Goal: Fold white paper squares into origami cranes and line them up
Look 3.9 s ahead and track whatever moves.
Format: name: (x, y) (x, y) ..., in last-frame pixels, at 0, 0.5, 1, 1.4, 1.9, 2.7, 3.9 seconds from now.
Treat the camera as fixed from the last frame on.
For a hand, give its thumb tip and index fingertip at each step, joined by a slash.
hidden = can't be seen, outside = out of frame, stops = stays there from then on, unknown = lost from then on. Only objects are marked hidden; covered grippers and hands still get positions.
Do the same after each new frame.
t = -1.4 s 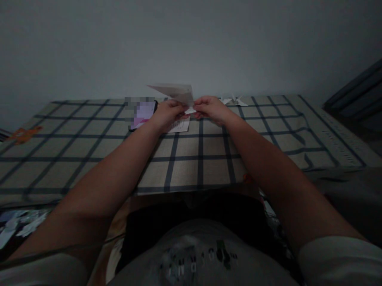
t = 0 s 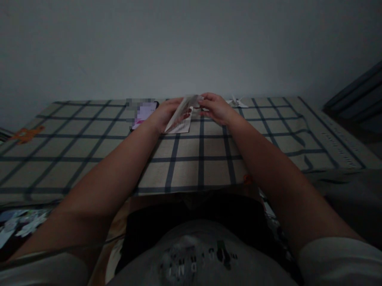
white printed paper folded into a triangle: (182, 111) (188, 128) (189, 132) (191, 134) (187, 137) (186, 136) (186, 133)
left hand: (187, 103)/(189, 102) (194, 112)/(196, 109) (195, 107)/(193, 109) (196, 108)/(194, 110) (193, 114)/(191, 115) stops
right hand: (196, 101)/(197, 101) (195, 107)/(193, 104) (195, 104)/(196, 107) (195, 105)/(195, 107) (194, 112)/(195, 115) stops

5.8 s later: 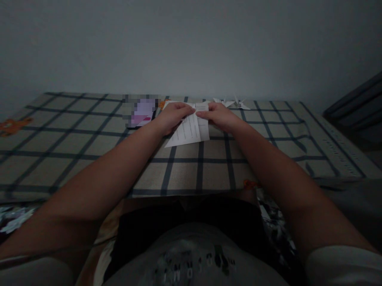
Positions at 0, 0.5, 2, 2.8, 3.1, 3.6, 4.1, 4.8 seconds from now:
white printed paper folded into a triangle: (187, 131) (187, 131) (186, 129) (187, 127) (187, 126) (186, 125) stops
narrow white paper strip: (203, 121) (203, 121) (202, 118) (203, 115) (203, 114) (203, 113) (203, 111) (202, 107)

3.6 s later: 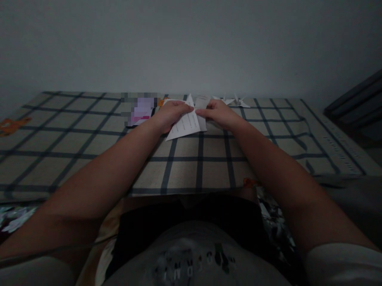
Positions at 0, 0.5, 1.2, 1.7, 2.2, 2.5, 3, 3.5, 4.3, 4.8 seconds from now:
white printed paper folded into a triangle: (186, 123) (187, 123) (187, 121) (186, 120) (186, 120) (186, 118) (186, 118) (185, 117) (183, 114) (184, 113)
narrow white paper strip: (202, 111) (203, 110) (201, 105) (203, 105) (201, 104) (202, 102) (201, 100) (202, 101) (203, 103) (197, 94)

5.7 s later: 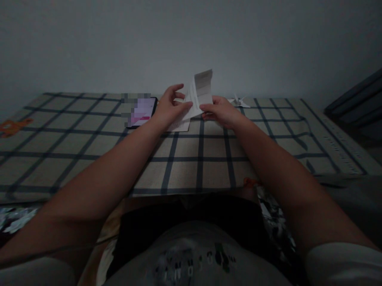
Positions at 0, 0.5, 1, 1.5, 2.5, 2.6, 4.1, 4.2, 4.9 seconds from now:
white printed paper folded into a triangle: (186, 109) (186, 110) (188, 103) (188, 104) (189, 102) (188, 102) (181, 97) stops
narrow white paper strip: (204, 89) (204, 99) (202, 99) (201, 96) (206, 102) (204, 100) (222, 92) (237, 76) (217, 104)
left hand: (191, 105)/(184, 88) (199, 108)/(198, 98) (196, 112)/(195, 101) (194, 112)/(192, 110) (194, 110)/(193, 110) (193, 111)/(193, 110) (189, 102)/(186, 102) (188, 97)/(186, 97) (187, 92)/(185, 96)
right hand: (198, 108)/(198, 106) (194, 105)/(198, 105) (194, 105)/(197, 105) (194, 109)/(198, 110) (193, 109)/(199, 111) (193, 109)/(199, 110) (203, 90)/(209, 98) (216, 79)/(216, 92) (216, 111)/(226, 119)

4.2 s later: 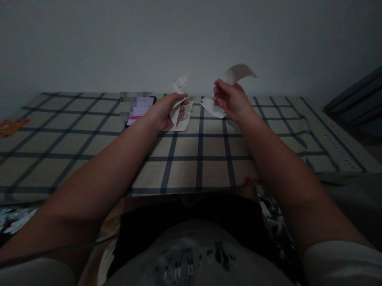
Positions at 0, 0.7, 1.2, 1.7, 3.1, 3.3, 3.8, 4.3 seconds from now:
white printed paper folded into a triangle: (178, 97) (180, 99) (180, 100) (182, 100) (179, 100) (180, 101) (184, 103) (193, 102)
narrow white paper strip: (236, 74) (216, 103) (214, 107) (214, 108) (209, 105) (209, 105) (207, 104) hidden
left hand: (187, 96)/(184, 96) (186, 90)/(183, 95) (186, 91)/(182, 95) (188, 96)/(186, 97) (182, 83)/(183, 93) (184, 84)/(184, 94) (186, 86)/(188, 99) (201, 117)/(199, 101)
right hand: (215, 77)/(215, 90) (215, 110)/(225, 117) (218, 109)/(223, 108) (218, 108)/(225, 110) (214, 114)/(221, 109) (214, 113)/(221, 109) (209, 98)/(211, 103) (199, 102)/(203, 109)

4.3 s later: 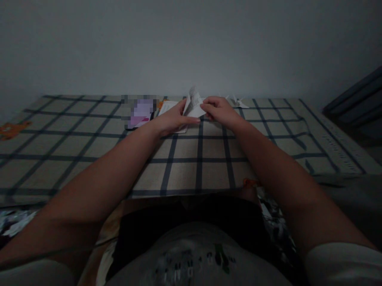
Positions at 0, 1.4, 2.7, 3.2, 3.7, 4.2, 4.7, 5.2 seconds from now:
left hand: (201, 119)/(199, 103) (183, 110)/(187, 97) (196, 110)/(192, 103) (198, 111)/(194, 108) (196, 111)/(192, 108) (195, 107)/(188, 111) (196, 104)/(188, 110) (193, 102)/(185, 108)
right hand: (199, 105)/(203, 112) (196, 120)/(191, 108) (200, 96)/(205, 99) (201, 96)/(203, 101) (199, 99)/(203, 102) (203, 96)/(205, 98) stops

